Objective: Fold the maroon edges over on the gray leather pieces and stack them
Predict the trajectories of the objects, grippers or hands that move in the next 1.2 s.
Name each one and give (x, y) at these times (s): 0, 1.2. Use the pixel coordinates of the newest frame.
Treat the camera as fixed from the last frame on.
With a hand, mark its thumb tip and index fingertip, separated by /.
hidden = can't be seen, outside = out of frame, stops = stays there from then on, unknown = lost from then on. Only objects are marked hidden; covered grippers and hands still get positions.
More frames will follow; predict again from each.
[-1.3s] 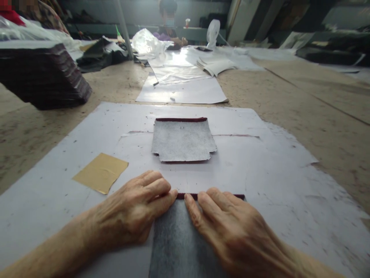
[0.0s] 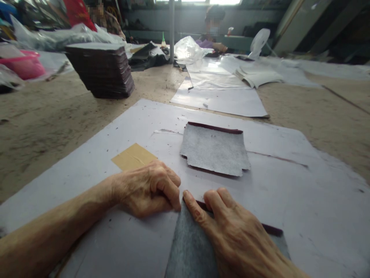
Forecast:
gray leather piece with maroon edge: (223, 255) (213, 218)
left hand: (170, 201)/(174, 218) (188, 183)/(181, 190)
right hand: (213, 223)/(189, 194) (247, 208)/(257, 227)

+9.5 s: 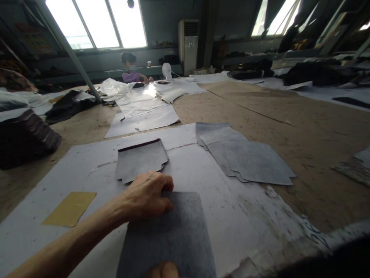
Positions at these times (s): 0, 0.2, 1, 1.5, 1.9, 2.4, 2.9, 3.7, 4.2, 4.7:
gray leather piece with maroon edge: (168, 238) (161, 242) (152, 239) (155, 240) (152, 241) (152, 240) (153, 238) (147, 248) (140, 250) (135, 254)
left hand: (169, 204)/(171, 196) (168, 206)/(171, 198) (171, 198)/(178, 194) (165, 207)/(183, 200) (173, 215)/(184, 204) (176, 216)/(184, 206) (160, 215)/(175, 203) (150, 219)/(163, 208) (135, 221)/(148, 210) (129, 221)/(142, 210)

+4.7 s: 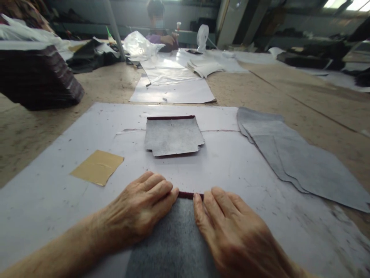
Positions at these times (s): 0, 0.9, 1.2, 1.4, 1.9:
gray leather piece with maroon edge: (179, 243) (175, 235) (180, 230) stops
left hand: (169, 202)/(181, 194) (152, 201)/(168, 195) (138, 185)/(152, 188) (137, 201)/(146, 206) (138, 203)/(141, 216)
right hand: (208, 215)/(192, 198) (183, 204)/(169, 197) (179, 201)/(164, 198) (179, 201)/(159, 190) (174, 200)/(151, 186)

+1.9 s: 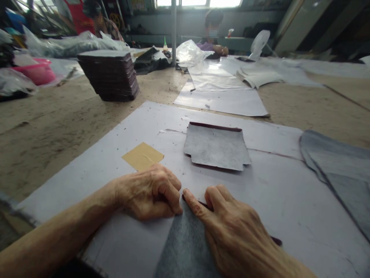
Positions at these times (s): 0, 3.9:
gray leather piece with maroon edge: (215, 255) (208, 199)
left hand: (174, 207)/(175, 221) (183, 159)/(177, 168)
right hand: (208, 218)/(186, 194) (247, 196)/(248, 203)

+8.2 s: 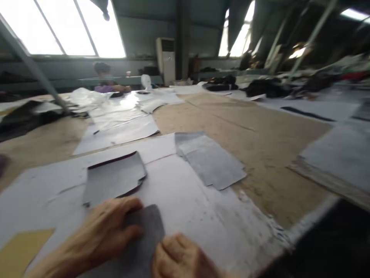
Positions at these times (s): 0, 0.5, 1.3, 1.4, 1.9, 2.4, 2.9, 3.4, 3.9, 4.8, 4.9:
gray leather piece with maroon edge: (124, 247) (119, 263) (119, 267) (118, 268) (118, 269) (121, 268) (116, 272) (114, 276) (110, 277) (103, 275) (100, 277)
left hand: (137, 223)/(140, 213) (144, 219)/(145, 206) (141, 223)/(155, 211) (141, 221)/(155, 213) (145, 225)/(155, 215) (142, 222)/(155, 214) (118, 234)/(134, 220) (123, 233)/(136, 223) (122, 233)/(134, 225) (91, 249)/(110, 237) (79, 250)/(100, 236)
right hand: (149, 274)/(153, 271) (160, 266)/(151, 268) (160, 269)/(150, 270) (160, 270)/(150, 269) (169, 254)/(155, 260) (168, 220)/(154, 216) (167, 219)/(150, 216) (165, 213)/(152, 219) (140, 230)/(133, 233) (111, 243)/(109, 239) (116, 241)/(111, 240)

